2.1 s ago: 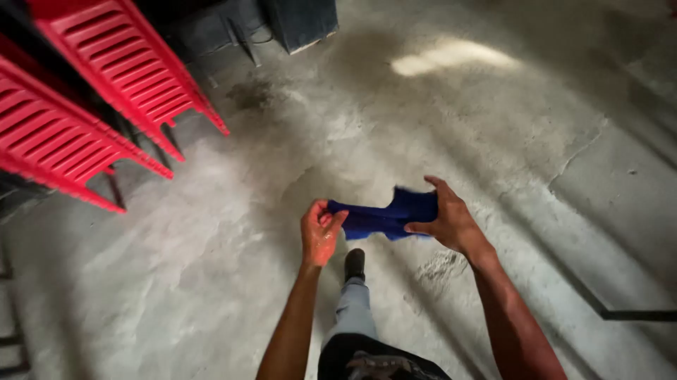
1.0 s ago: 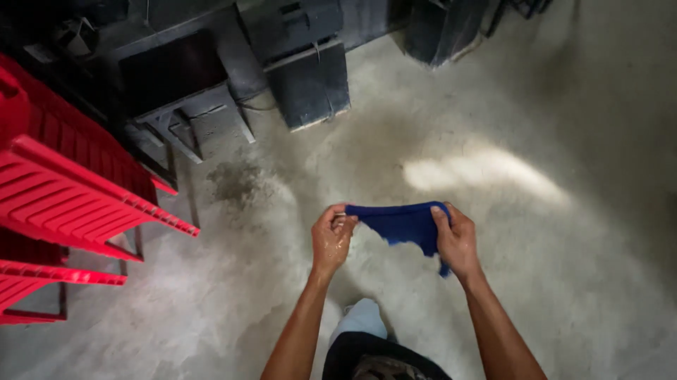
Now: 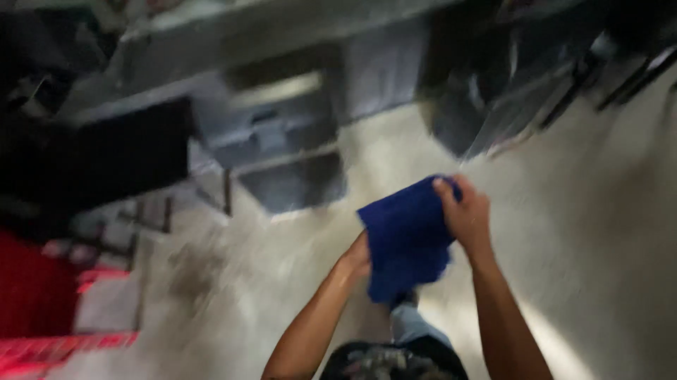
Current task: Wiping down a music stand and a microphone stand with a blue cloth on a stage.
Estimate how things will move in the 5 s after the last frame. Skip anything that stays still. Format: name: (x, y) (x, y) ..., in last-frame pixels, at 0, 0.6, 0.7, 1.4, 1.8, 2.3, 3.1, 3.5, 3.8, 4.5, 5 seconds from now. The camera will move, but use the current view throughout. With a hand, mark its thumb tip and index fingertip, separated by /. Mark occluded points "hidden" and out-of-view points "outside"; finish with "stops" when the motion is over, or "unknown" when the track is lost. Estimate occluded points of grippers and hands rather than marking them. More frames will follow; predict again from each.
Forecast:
blue cloth: (407, 236) (415, 84) (406, 63) outside outside outside outside outside outside outside outside
left hand: (391, 223)/(412, 220) (397, 72)/(426, 69) (399, 51)/(418, 53) outside outside outside outside outside outside outside outside
right hand: (437, 182)/(444, 184) (437, 58)/(441, 51) (433, 45)/(439, 32) outside outside outside outside outside outside outside outside

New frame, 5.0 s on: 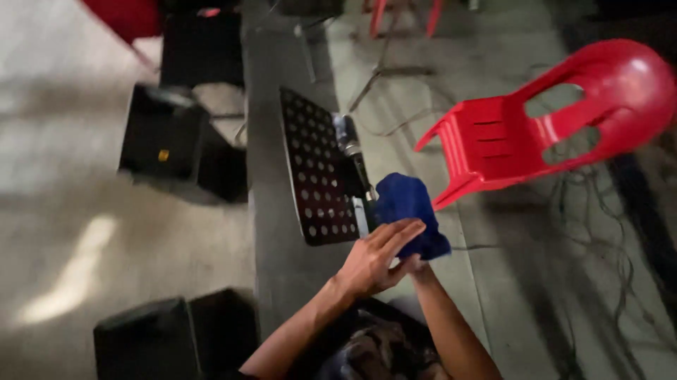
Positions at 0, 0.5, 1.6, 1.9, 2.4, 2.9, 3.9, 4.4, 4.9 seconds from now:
blue cloth: (407, 211) (380, 177) (298, 202) (290, 141) (307, 211) (275, 117) (263, 97) (372, 173) (495, 174)
wired handheld microphone: (358, 164) (358, 164) (358, 164) (358, 164) (358, 164) (358, 164) (376, 186) (447, 225) (522, 181)
left hand: (418, 259)/(420, 225) (333, 219)/(328, 206) (301, 242)/(292, 240) (306, 246)/(308, 238) (309, 247)/(301, 238) (311, 243)/(303, 243) (386, 191)/(372, 198) (446, 219)/(436, 234) (499, 172)/(503, 187)
right hand: (384, 218)/(400, 188) (374, 190)/(372, 162) (331, 234)/(317, 222) (313, 158)/(295, 158) (337, 217)/(317, 228) (298, 129)/(278, 114) (270, 87)/(258, 89) (398, 145)/(396, 171) (499, 165)/(503, 187)

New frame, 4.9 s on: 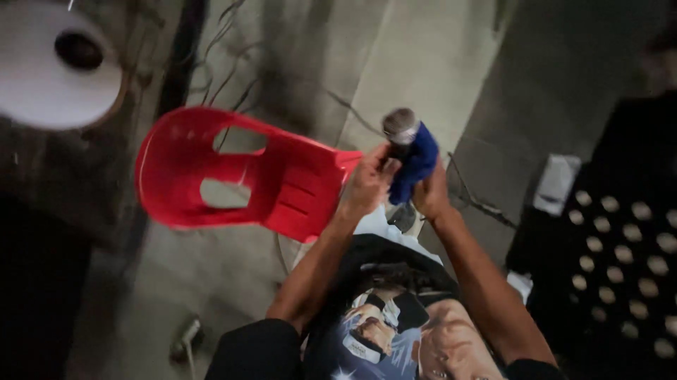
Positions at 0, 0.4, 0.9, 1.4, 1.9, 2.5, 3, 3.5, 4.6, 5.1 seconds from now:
blue cloth: (417, 161) (354, 158) (353, 167) (375, 184) (473, 257) (510, 258) (591, 332) (616, 209) (593, 274) (669, 213)
wired handheld microphone: (398, 139) (298, 162) (291, 202) stops
left hand: (399, 162)/(405, 144) (305, 167)/(300, 175) (294, 200)/(285, 206) (349, 166)/(360, 163) (458, 233)/(478, 244) (538, 266)/(552, 268) (569, 376)/(612, 359) (601, 243)/(615, 223) (581, 325)/(623, 295) (659, 262)/outside
right hand: (409, 169)/(414, 143) (363, 153)/(352, 155) (347, 166)/(344, 170) (399, 191)/(380, 187) (532, 279)/(507, 255) outside outside outside outside outside

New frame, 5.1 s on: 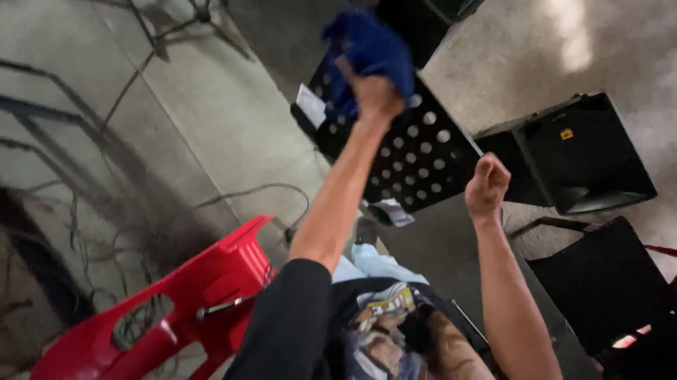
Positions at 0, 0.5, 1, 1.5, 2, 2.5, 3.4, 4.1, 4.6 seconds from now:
blue cloth: (368, 58) (342, 165) (292, 218) (255, 213) (265, 188) (285, 112) (400, 175) (411, 206) (384, 247)
white paper slip: (394, 212) (394, 212) (394, 215) (311, 126) (313, 106) (314, 110) (413, 212) (424, 231) (389, 266)
white paper slip: (310, 106) (310, 106) (310, 106) (310, 106) (308, 96) (313, 107) (419, 214) (430, 233) (393, 267)
left hand: (403, 85)/(395, 53) (363, 142)/(361, 120) (307, 219)/(301, 188) (260, 205)/(266, 201) (259, 181)/(266, 189) (306, 108)/(304, 94) (415, 200)/(413, 192) (414, 230)/(427, 216) (388, 272)/(398, 267)
right hand: (489, 160)/(488, 179) (459, 196)/(460, 194) (402, 226)/(407, 227) (326, 139)/(329, 128) (324, 122)/(327, 97) (322, 127)/(326, 115) (410, 217)/(432, 216) (421, 242)/(425, 241) (384, 277)/(393, 276)

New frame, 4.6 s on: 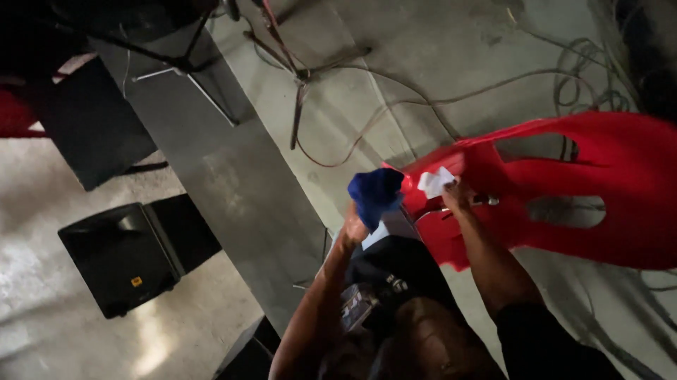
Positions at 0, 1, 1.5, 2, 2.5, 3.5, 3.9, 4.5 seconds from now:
blue cloth: (376, 194) (446, 182) (324, 180) (299, 212) (275, 221) (346, 182) (351, 178) (276, 231)
left hand: (401, 195)/(396, 185) (432, 222)/(444, 184) (284, 247)/(267, 239) (276, 235)/(282, 232) (276, 237)/(285, 230) (304, 232)/(314, 220) (304, 226)/(301, 219) (303, 217)/(302, 214)
right hand: (446, 190)/(447, 181) (454, 185)/(446, 168) (333, 178)/(328, 172) (304, 222)/(298, 216) (259, 244)/(259, 236) (354, 200)/(335, 198) (356, 192)/(349, 185) (277, 229)/(277, 222)

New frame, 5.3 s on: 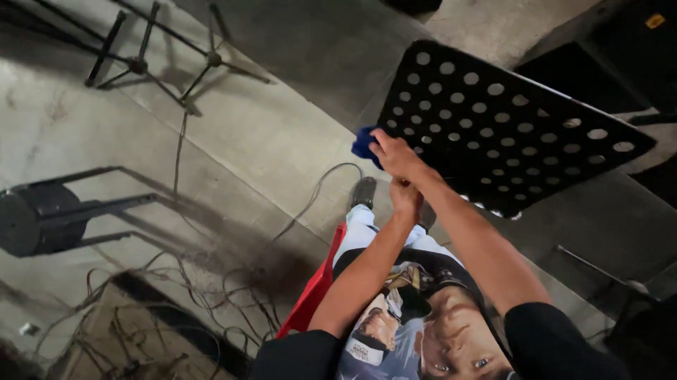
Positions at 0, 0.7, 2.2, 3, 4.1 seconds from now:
blue cloth: (366, 144) (542, 146) (421, 55) (500, 127) (481, 173)
left hand: (425, 174)/(419, 171) (422, 175)/(403, 160) (423, 174)/(413, 171) (413, 181)/(396, 165) (420, 180)/(404, 164)
right hand: (371, 145)/(372, 134) (502, 158)/(520, 144) (387, 101)/(389, 67) (473, 164)/(493, 152) (471, 193)/(461, 185)

